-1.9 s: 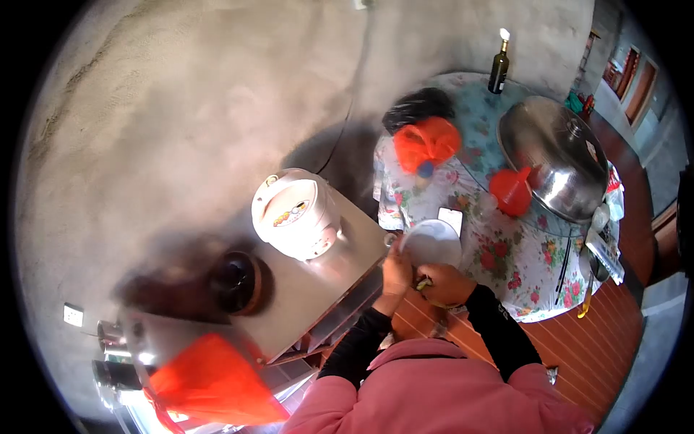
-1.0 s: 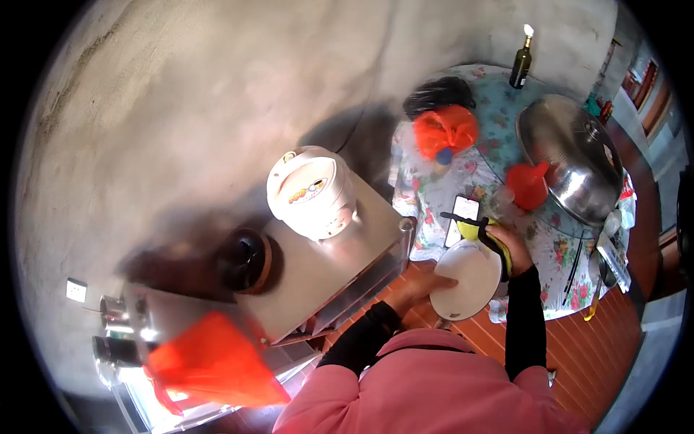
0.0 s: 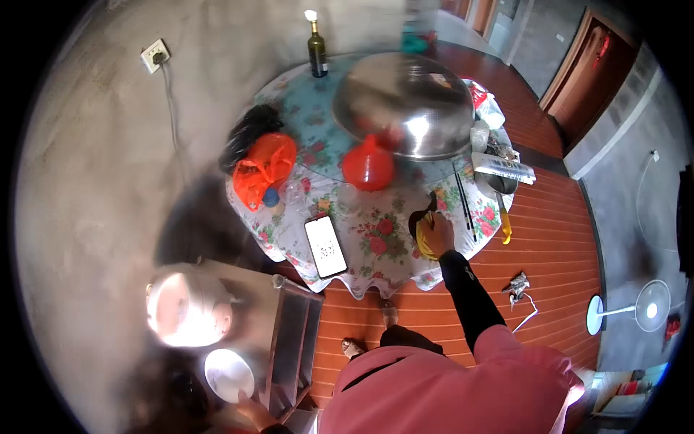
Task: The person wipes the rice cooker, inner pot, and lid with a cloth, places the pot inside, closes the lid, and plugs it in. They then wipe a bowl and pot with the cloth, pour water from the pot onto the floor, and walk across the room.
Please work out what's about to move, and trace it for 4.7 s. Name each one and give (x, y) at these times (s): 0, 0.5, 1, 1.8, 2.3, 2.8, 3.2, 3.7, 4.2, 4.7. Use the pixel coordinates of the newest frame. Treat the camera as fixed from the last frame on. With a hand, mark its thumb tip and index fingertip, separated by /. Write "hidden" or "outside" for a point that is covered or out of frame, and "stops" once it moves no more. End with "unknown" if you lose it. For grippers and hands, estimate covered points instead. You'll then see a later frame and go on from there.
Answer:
white bowl: (229, 375) (224, 368) (223, 367) (240, 354) (240, 354) (240, 354) (240, 354) (240, 354) (240, 354) hidden
yellow and black cloth: (424, 231) (434, 211) (419, 229) stops
long white box with yellow logo: (503, 168) (503, 168) (503, 168) (503, 168) (502, 167) (526, 150) (458, 224) (461, 210) stops
steel saucepan with yellow handle: (496, 182) (496, 182) (496, 182) (496, 182) (496, 182) (496, 182) (496, 182) (496, 182) (502, 172) (511, 172)
left hand: (240, 389)/(236, 383) (234, 380)/(232, 373) (245, 368)/(238, 361) (330, 349)/(329, 330) (347, 335)/(347, 339) (371, 298)/(371, 303) (418, 245)/(407, 222) (460, 254)/(459, 228) (455, 250)/(451, 229) (433, 243)/(426, 217)
right hand: (421, 222)/(426, 221) (433, 209)/(435, 205) (445, 206)/(448, 204) (511, 193)/(521, 186) (504, 166)/(501, 155) (520, 161)/(519, 154) (454, 218)/(461, 212) (483, 227)/(478, 230) (511, 210)/(500, 210) (512, 220)/(507, 216)

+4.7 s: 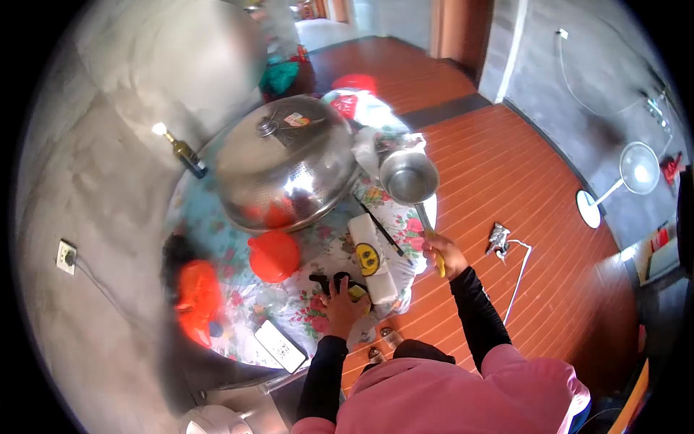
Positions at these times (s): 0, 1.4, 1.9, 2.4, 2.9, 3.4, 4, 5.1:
steel saucepan with yellow handle: (409, 177) (623, 320) (618, 364) (634, 362) (645, 342) (645, 328) (643, 309) (632, 243)
left hand: (364, 298)/(345, 278) (522, 333)/(515, 324) (562, 288)/(559, 283) (615, 313)/(613, 312) (597, 279)/(595, 278) (634, 267)/(631, 265) (636, 280)/(633, 281) (610, 330)/(605, 330)
right hand: (429, 239)/(423, 235) (597, 352)/(596, 347) (600, 374)/(599, 373) (622, 370)/(620, 372) (637, 349)/(636, 349) (640, 329)/(640, 329) (637, 306)/(636, 308) (630, 266)/(629, 265)

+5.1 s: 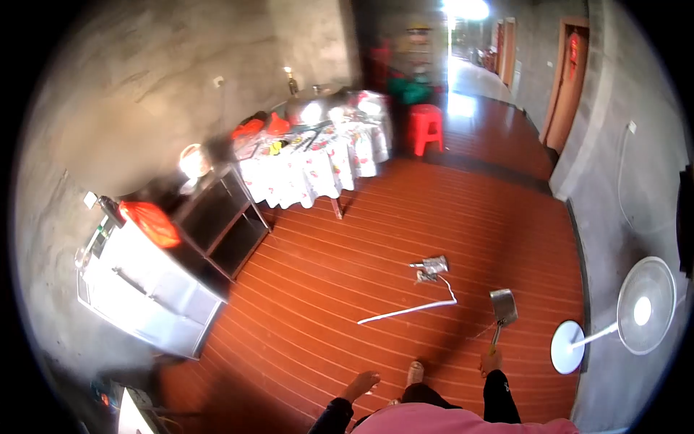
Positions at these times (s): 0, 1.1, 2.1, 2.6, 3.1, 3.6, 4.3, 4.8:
steel saucepan with yellow handle: (503, 307) (304, 138) (292, 137) (293, 136) (293, 136) (293, 136) hidden hidden
left hand: (378, 379)/(380, 377) (258, 293)/(260, 294) (263, 212)/(264, 215) (268, 166)/(270, 167) (292, 163)/(297, 165) (314, 193)/(321, 198) (354, 157)/(354, 157) (319, 234)/(315, 236)
right hand: (488, 353)/(489, 352) (319, 170)/(324, 166) (318, 141)/(321, 139) (318, 138)/(321, 135) (331, 210)/(339, 212) (310, 287)/(314, 294) (342, 298)/(344, 306) (305, 350)/(307, 352)

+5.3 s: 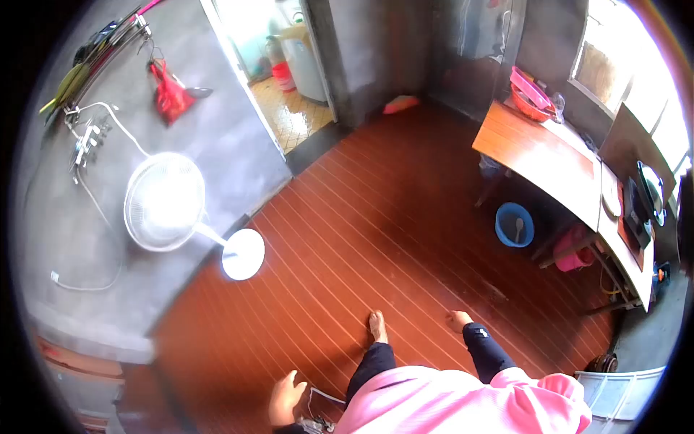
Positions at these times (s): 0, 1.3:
left hand: (305, 385)/(292, 373) (324, 106)/(319, 108)
right hand: (448, 322)/(446, 319) (404, 120)/(405, 122)

